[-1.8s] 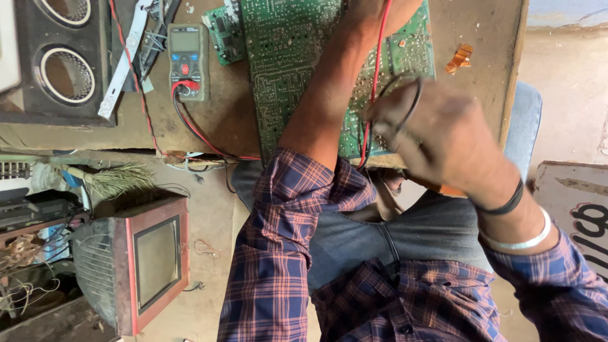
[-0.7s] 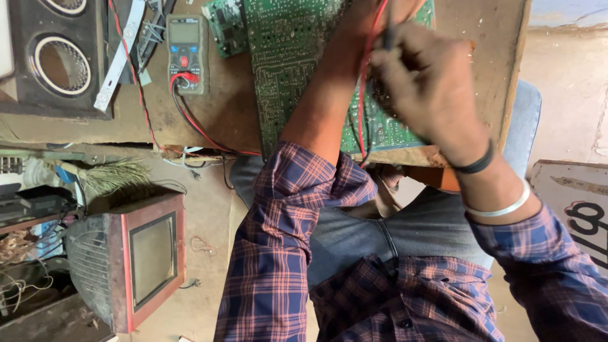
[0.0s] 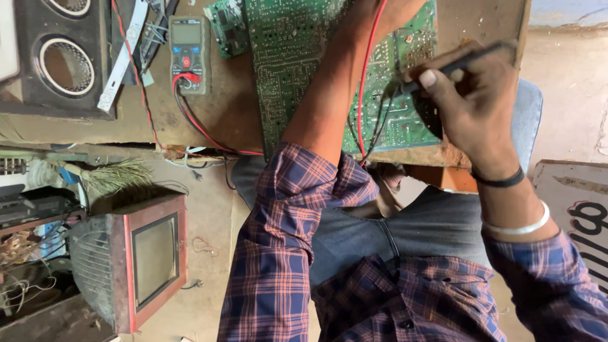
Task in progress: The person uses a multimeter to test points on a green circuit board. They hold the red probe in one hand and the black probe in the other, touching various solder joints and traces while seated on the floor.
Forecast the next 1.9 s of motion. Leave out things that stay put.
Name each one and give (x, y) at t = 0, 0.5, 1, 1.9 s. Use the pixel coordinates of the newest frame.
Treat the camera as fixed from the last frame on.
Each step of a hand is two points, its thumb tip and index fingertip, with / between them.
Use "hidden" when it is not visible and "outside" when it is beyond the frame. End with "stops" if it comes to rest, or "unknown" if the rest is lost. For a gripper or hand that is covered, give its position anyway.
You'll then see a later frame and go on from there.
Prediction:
black multimeter probe: (448, 68) (379, 85) (449, 81) (468, 71)
right hand: (420, 75)/(420, 77) (363, 89)/(372, 81) (408, 93)/(417, 86) (440, 73)/(445, 70)

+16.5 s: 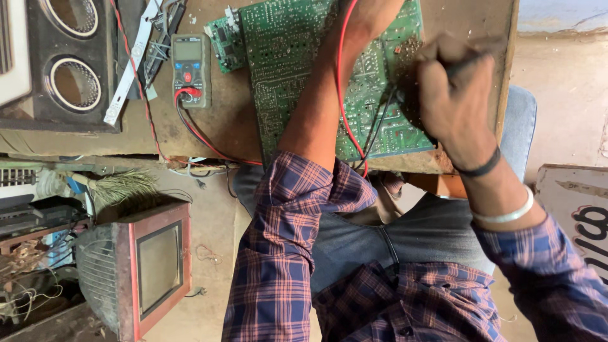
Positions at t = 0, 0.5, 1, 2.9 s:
black multimeter probe: (456, 66) (413, 152) (350, 113) (512, 130)
right hand: (432, 59)/(426, 73) (395, 124)/(397, 124) (345, 100)/(360, 85) (468, 127)/(470, 115)

